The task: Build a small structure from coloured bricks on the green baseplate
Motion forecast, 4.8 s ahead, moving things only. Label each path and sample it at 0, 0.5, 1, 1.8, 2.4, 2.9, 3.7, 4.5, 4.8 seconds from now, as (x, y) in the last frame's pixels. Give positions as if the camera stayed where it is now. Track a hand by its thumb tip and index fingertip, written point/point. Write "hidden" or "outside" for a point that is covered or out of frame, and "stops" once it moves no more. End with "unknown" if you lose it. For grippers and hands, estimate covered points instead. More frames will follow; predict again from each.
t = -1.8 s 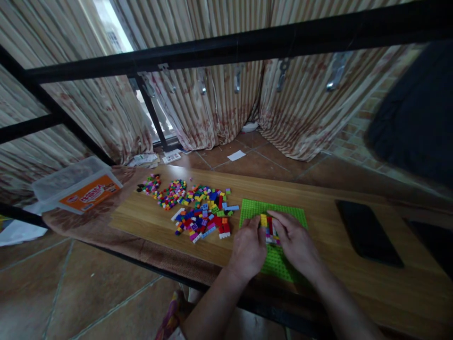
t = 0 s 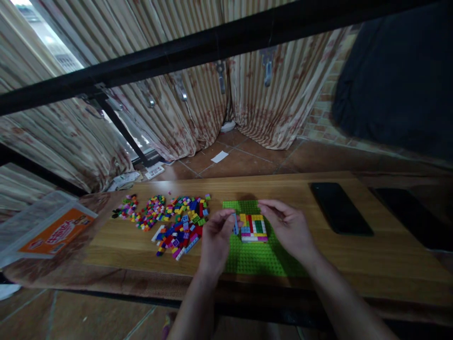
long light blue brick: (236, 224) (243, 215) (255, 214) (254, 215) (253, 216) stops
left hand: (236, 216)/(234, 212) (242, 214)/(242, 207) (239, 222)/(242, 209) (244, 226)/(248, 212) (252, 225)/(249, 214) stops
right hand: (262, 208)/(256, 203) (251, 219)/(247, 218) (264, 214)/(257, 214) (261, 214)/(254, 215) (260, 215)/(253, 216) (259, 216)/(254, 216) stops

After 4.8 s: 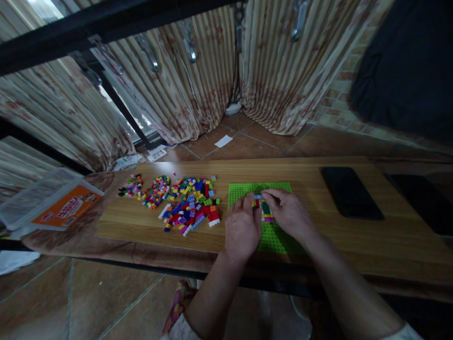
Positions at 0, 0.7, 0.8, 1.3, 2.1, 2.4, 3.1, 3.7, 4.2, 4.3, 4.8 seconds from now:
long light blue brick: (198, 222) (198, 222) (198, 222) (198, 222) (198, 222) (198, 222) (198, 222) (195, 228) (198, 217) (211, 208) (258, 197)
left hand: (258, 209)/(253, 194) (258, 209)/(256, 195) (258, 209)/(256, 195) (259, 209)/(258, 196) (260, 211)/(253, 195) (259, 212)/(252, 195) (223, 197)/(224, 186) (149, 197)/(151, 191) (157, 195)/(160, 189) (173, 194)/(175, 189) (242, 210)/(244, 196)
right hand: (265, 194)/(259, 197) (263, 195)/(257, 199) (263, 195)/(257, 199) (263, 195)/(257, 200) (263, 197)/(260, 198) (263, 198)/(261, 197) (254, 196)/(251, 193) (198, 228)/(193, 226) (201, 219)/(197, 221) (212, 210)/(209, 211) (263, 198)/(259, 199)

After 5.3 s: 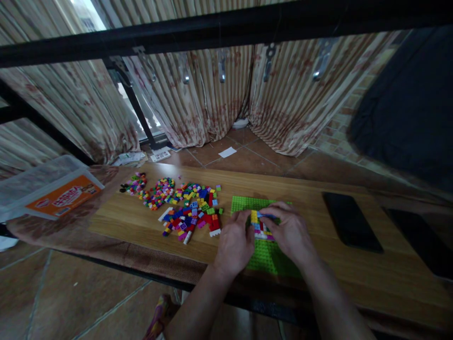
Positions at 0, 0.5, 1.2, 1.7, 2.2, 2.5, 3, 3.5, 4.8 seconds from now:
left hand: (250, 227)/(253, 212) (253, 226)/(258, 212) (259, 227)/(259, 213) (257, 228)/(258, 213) (256, 227)/(251, 208) (255, 228)/(252, 208) (254, 230)/(251, 211) (252, 230)/(250, 212) (215, 210)/(217, 198)
right hand: (262, 216)/(258, 215) (273, 214)/(271, 210) (269, 213)/(268, 212) (272, 210)/(268, 212) (271, 211)/(266, 213) (272, 209)/(267, 212) (272, 210)/(268, 212) (268, 210)/(265, 213) (268, 211)/(267, 214)

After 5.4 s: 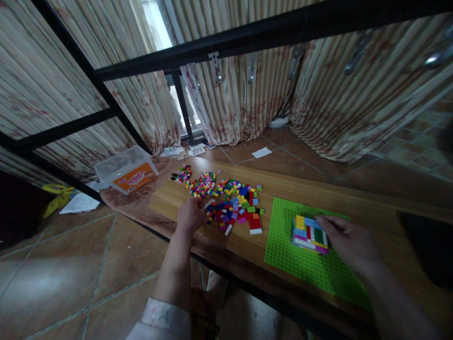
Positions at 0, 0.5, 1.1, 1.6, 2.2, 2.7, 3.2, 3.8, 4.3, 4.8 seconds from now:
long white brick: (209, 204) (205, 200) (277, 207) (313, 230) stops
left hand: (204, 210)/(204, 205) (205, 203)/(202, 206) (270, 211)/(272, 210) (310, 227)/(315, 231) (294, 226)/(304, 219) (307, 236)/(309, 223) (307, 238)/(306, 223) (304, 241)/(303, 223) (311, 242)/(308, 224) (276, 220)/(279, 218)
right hand: (318, 218)/(316, 221) (327, 215)/(315, 217) (338, 213)/(329, 210) (320, 233)/(311, 230) (324, 229)/(320, 232) (322, 227)/(322, 229) (323, 224)/(317, 221) (322, 224)/(319, 222) (325, 223)/(321, 224) (327, 224)/(324, 224)

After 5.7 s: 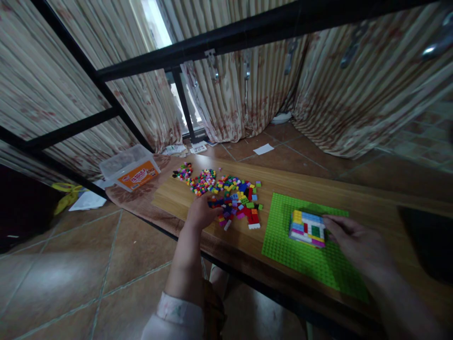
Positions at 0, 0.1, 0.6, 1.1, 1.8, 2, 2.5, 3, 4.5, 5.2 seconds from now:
long red brick: (250, 194) (250, 194) (250, 194) (250, 194) (250, 193) (250, 194) (252, 193) (290, 206) (315, 222) (317, 223)
left hand: (221, 209)/(215, 200) (220, 206)/(216, 199) (211, 195)/(209, 192) (249, 199)/(257, 184) (248, 198)/(255, 189) (249, 199)/(254, 187) (252, 198)/(256, 189) (286, 202)/(282, 194) (292, 212)/(291, 207) (301, 216)/(296, 208)
right hand: (324, 219)/(322, 220) (325, 220)/(322, 220) (324, 220)/(321, 221) (326, 218)/(321, 219) (333, 217)/(326, 216) (333, 216)/(326, 216) (335, 215)/(328, 215) (338, 213)/(330, 210) (324, 227)/(320, 229) (329, 217)/(325, 223)

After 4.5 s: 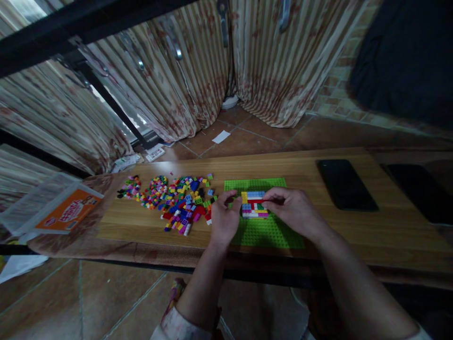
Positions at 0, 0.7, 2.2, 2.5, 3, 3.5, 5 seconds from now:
white studded brick: (210, 222) (210, 222) (210, 222) (210, 222) (210, 224) (210, 221) (252, 201)
left hand: (239, 198)/(239, 192) (248, 198)/(244, 192) (192, 193)/(194, 187) (188, 199)/(192, 195) (161, 196)/(163, 192) (164, 197)/(166, 194) (239, 208)/(244, 201)
right hand: (264, 202)/(262, 205) (266, 192)/(267, 197) (256, 204)/(254, 193) (255, 199)/(255, 188) (211, 228)/(206, 226) (210, 223)/(210, 224) (249, 200)/(250, 203)

